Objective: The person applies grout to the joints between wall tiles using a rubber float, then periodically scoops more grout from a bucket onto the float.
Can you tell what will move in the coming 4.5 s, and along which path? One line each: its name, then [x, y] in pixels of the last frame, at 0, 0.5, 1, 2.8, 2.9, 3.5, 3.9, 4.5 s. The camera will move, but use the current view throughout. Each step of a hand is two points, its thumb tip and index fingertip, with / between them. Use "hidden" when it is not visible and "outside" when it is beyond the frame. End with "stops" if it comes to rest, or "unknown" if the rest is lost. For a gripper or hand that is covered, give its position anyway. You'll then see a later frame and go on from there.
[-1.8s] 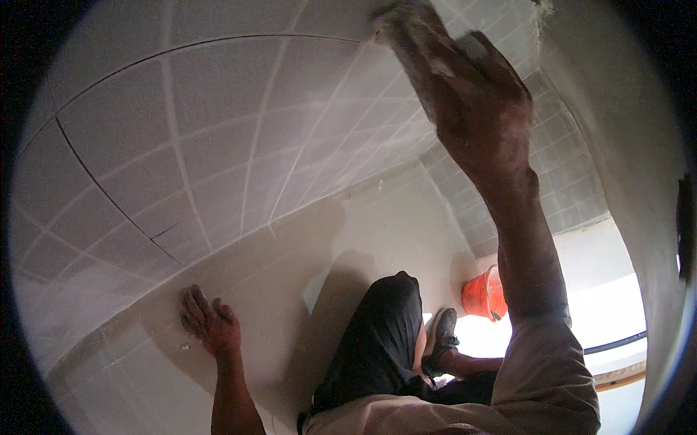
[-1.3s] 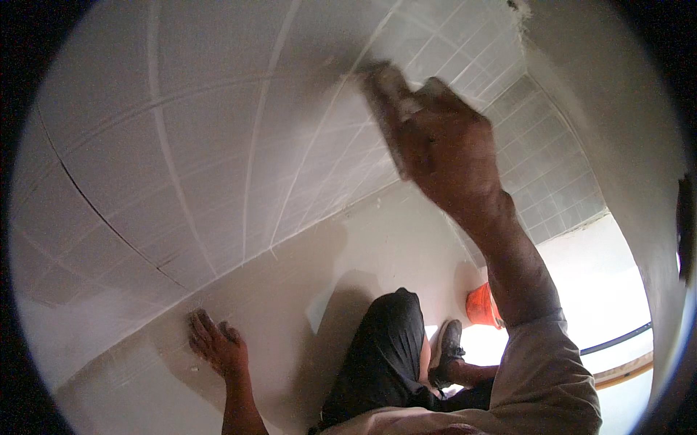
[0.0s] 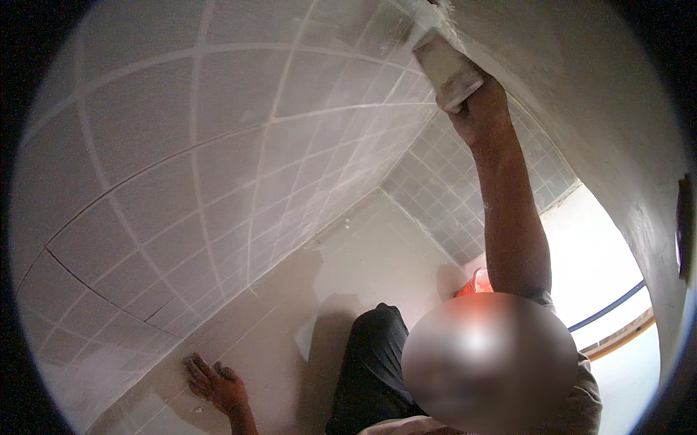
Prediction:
rubber grout float: [448, 70] [458, 46] [390, 11] hidden hidden [158, 20] [102, 85] [126, 109]
left hand: [218, 367]/[195, 356] [220, 363]/[197, 352] [225, 356]/[201, 347] [172, 389]/[175, 397] [167, 394]/[168, 399] [170, 387]/[173, 394] [165, 386]/[159, 388] [159, 394]/[161, 400]
right hand: [457, 55]/[435, 55] [467, 42]/[458, 29] [402, 14]/outside unknown

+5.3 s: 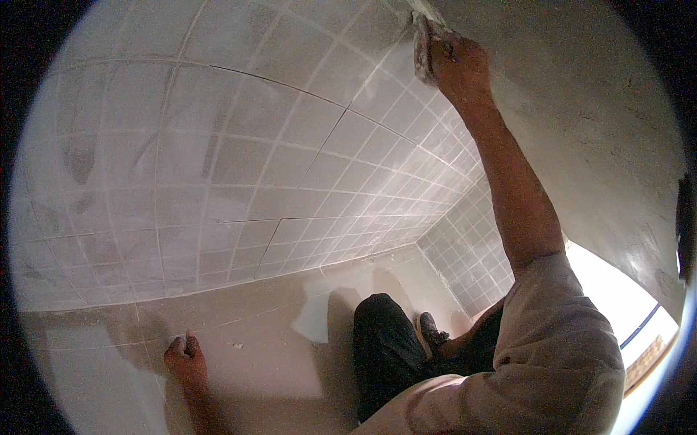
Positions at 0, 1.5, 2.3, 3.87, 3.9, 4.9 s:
rubber grout float: [424, 49] [378, 89] [407, 163] [394, 181] [390, 182] [402, 157]
left hand: [188, 336]/[180, 341] [183, 334]/[172, 338] [182, 336]/[172, 340] [183, 340]/[173, 344] [181, 339]/[173, 345] [177, 337]/[174, 354]
right hand: [426, 47]/[435, 53] [384, 95]/[391, 89] [411, 173]/[413, 152] [407, 166]/[406, 171] [406, 169]/[405, 174] [408, 162]/[408, 166]

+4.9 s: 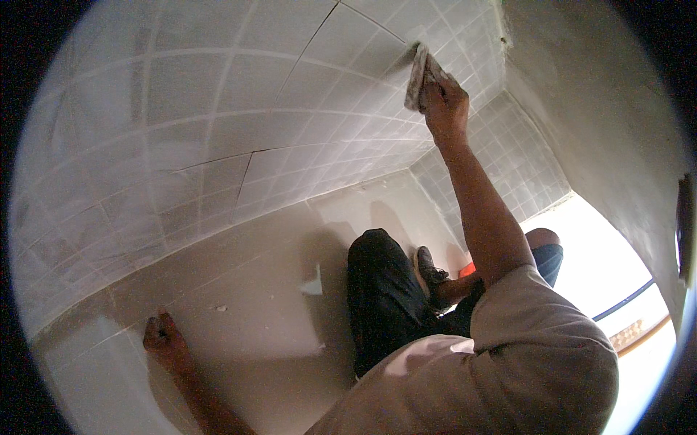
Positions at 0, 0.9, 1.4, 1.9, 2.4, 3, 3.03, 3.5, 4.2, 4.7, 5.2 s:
rubber grout float: [417, 77] [404, 122] [390, 112] [352, 164] [335, 151] [350, 141] [354, 137] [367, 154] [482, 217] [465, 257] [464, 236]
left hand: [164, 310]/[165, 329] [164, 312]/[161, 321] [160, 310]/[160, 326] [148, 305]/[152, 323] [153, 317]/[153, 315] [161, 288]/[165, 311] [162, 287]/[166, 311] [158, 292]/[163, 314] [151, 293]/[143, 299] [160, 358]/[144, 352] [185, 363]/[159, 362]
right hand: [425, 84]/[424, 89] [422, 100]/[422, 110] [391, 118]/[388, 129] [353, 164]/[349, 153] [336, 157]/[333, 158] [359, 142]/[357, 141] [363, 139]/[360, 138] [377, 152]/[372, 148] [485, 215]/[481, 216] [453, 269]/[456, 263] [414, 257]/[417, 253]

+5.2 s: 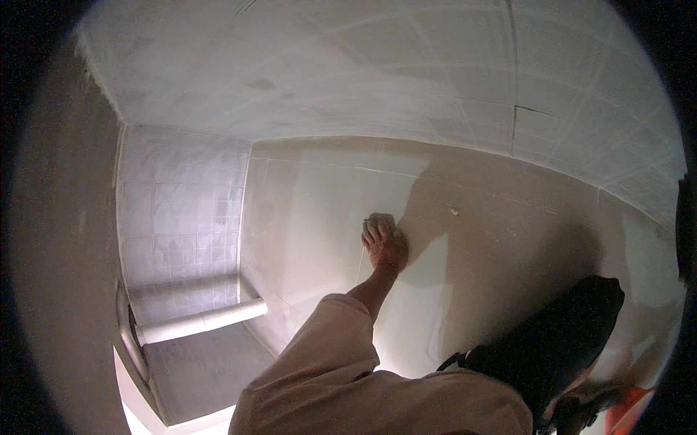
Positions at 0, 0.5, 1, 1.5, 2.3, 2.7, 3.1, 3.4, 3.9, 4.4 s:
rubber grout float: hidden hidden hidden hidden [638, 387] [626, 356] hidden hidden hidden hidden
orange plastic bucket: hidden hidden [649, 308] [673, 289] [650, 334] [650, 334] [648, 324] [649, 320] [641, 329] [639, 329]
metal putty knife: hidden hidden [644, 330] [644, 330] [644, 330] [644, 330] [628, 334] [620, 330] [642, 353] [639, 336]
left hand: [394, 231]/[378, 217] [405, 234]/[398, 214] [419, 234]/[406, 208] [450, 184]/[429, 164] [655, 296]/[656, 290] [627, 331]/[638, 315] unknown

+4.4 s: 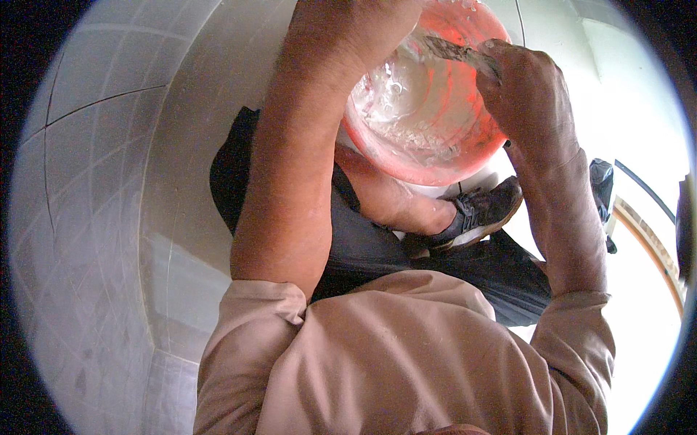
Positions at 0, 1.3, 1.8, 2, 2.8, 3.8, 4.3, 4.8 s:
orange plastic bucket: [425, 89] [419, 102] [421, 94] [411, 95] [432, 97] [438, 91] [428, 84] [415, 81]
metal putty knife: [452, 51] hidden [376, 60] [374, 53] [408, 109] [393, 80] [403, 78] [390, 82]
right hand: [492, 71]/[490, 59] [431, 43]/[433, 44] [406, 84]/[392, 70] [412, 77]/[401, 63] [443, 124]/[441, 116] [405, 115]/[397, 105] [408, 109]/[389, 83] [411, 114]/[377, 82]

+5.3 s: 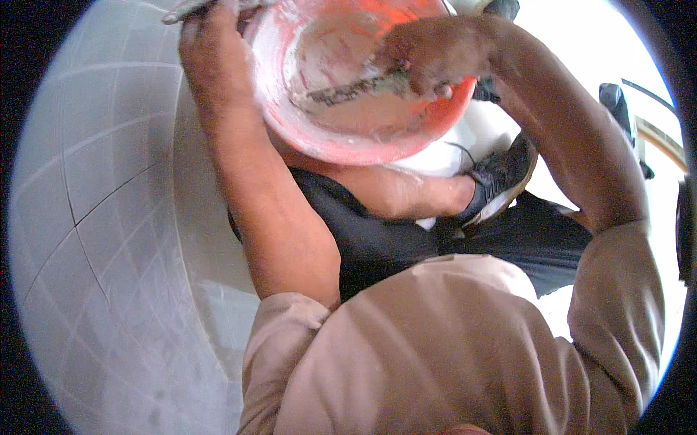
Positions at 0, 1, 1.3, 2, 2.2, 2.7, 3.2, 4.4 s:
rubber grout float: [194, 8] outside outside outside outside [258, 135] [283, 256] [188, 152]
orange plastic bucket: [362, 67] [330, 121] [330, 121] [330, 121] [363, 81] outside outside outside
metal putty knife: [359, 88] outside outside [336, 75] stops
left hand: outside [253, 2]/outside [249, 16]/outside [218, 26]/outside [211, 28]/outside [245, 163]/[223, 117] [252, 261]/[244, 215] [314, 298]/[310, 299]
right hand: [428, 99]/[401, 86] [489, 22]/outside [491, 18]/outside [475, 34]/[477, 9] [463, 44]/outside outside [306, 255]/[277, 242] [199, 163]/[191, 154]

